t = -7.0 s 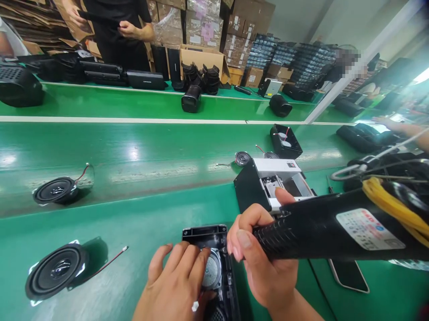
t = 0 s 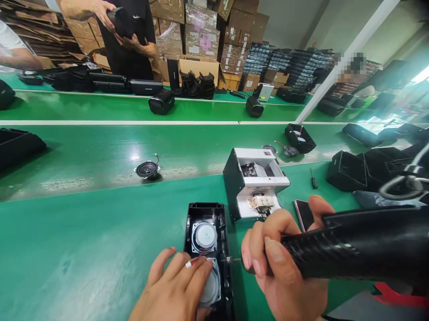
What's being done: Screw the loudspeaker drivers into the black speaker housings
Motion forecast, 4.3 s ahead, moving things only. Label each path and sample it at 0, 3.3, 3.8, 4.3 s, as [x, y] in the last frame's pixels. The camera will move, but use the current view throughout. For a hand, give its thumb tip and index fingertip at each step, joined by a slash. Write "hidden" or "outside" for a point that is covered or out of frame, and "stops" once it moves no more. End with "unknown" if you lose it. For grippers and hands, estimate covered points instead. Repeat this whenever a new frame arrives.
black electric screwdriver: [355, 245] [326, 288] [301, 292] outside
black speaker housing: [208, 263] [213, 259] [208, 240] [203, 229]
round loudspeaker driver: [206, 284] [213, 264] hidden hidden
round loudspeaker driver: [205, 236] [206, 223] [204, 221] [199, 211]
left hand: [190, 289]/[212, 265] [192, 270]/[213, 259] [199, 269]/[218, 257] [224, 249]/[220, 245]
right hand: [271, 233]/[315, 201] [250, 268]/[278, 241] [223, 290]/[245, 283] [321, 233]/[364, 226]

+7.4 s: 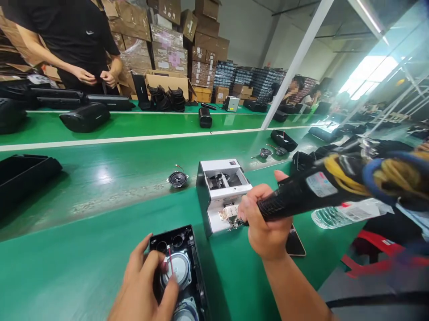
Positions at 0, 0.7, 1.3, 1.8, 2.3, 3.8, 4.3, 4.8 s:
black electric screwdriver: [308, 190] [260, 252] [257, 267] [214, 245] [312, 194] [219, 251] [212, 242] [315, 192]
black speaker housing: [180, 285] [184, 305] [182, 305] [181, 289] [180, 276] [170, 272] [173, 271] [177, 271]
round loudspeaker driver: [176, 269] [177, 272] [177, 273] [176, 265] [176, 257] [172, 257] [173, 253] [174, 250]
round loudspeaker driver: [185, 314] outside outside [181, 320] [182, 303] [179, 309] [179, 302] [179, 296]
left hand: [166, 263]/[167, 274] [167, 276]/[169, 278] [168, 277]/[171, 273] unknown
right hand: [251, 193]/[283, 171] [206, 253]/[235, 219] [200, 269]/[216, 245] [183, 256]/[192, 246] [256, 194]/[285, 177] [174, 270]/[189, 252] [183, 257]/[193, 251] [250, 193]/[283, 173]

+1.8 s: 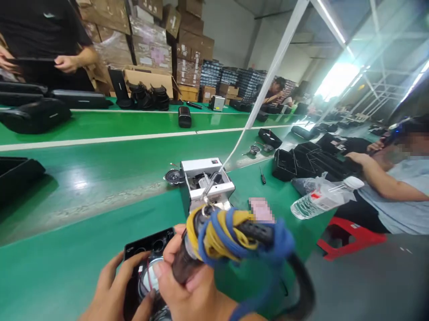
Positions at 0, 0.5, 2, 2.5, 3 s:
black electric screwdriver: [193, 250] [280, 192] [198, 255] [191, 247] [282, 190]
black speaker housing: [159, 300] [159, 286] [149, 283] [152, 282] [155, 281]
round loudspeaker driver: [155, 274] [154, 266] [151, 267] [152, 263] [153, 258]
round loudspeaker driver: outside [160, 315] outside [158, 314] [157, 308]
right hand: [159, 265]/[169, 253] [232, 194]/[258, 176] [148, 281]/[166, 259] [157, 266]/[169, 258] [226, 194]/[256, 173]

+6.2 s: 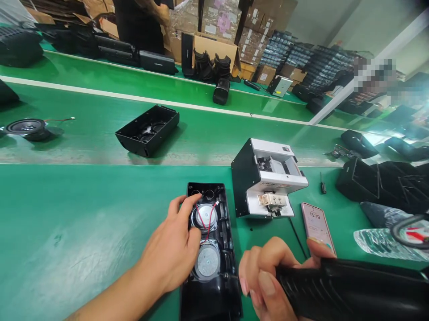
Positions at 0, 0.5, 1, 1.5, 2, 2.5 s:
black electric screwdriver: [352, 292] [325, 279] [368, 308] [356, 301] [350, 299] [354, 305]
left hand: [189, 221]/[199, 197] [191, 223]/[199, 197] [199, 242]/[218, 219] [190, 243]/[217, 215] stops
right hand: [269, 273]/[313, 242] [241, 270]/[271, 233] [282, 291]/[321, 253] [264, 279]/[302, 248] [261, 277]/[297, 246] [267, 279]/[311, 253]

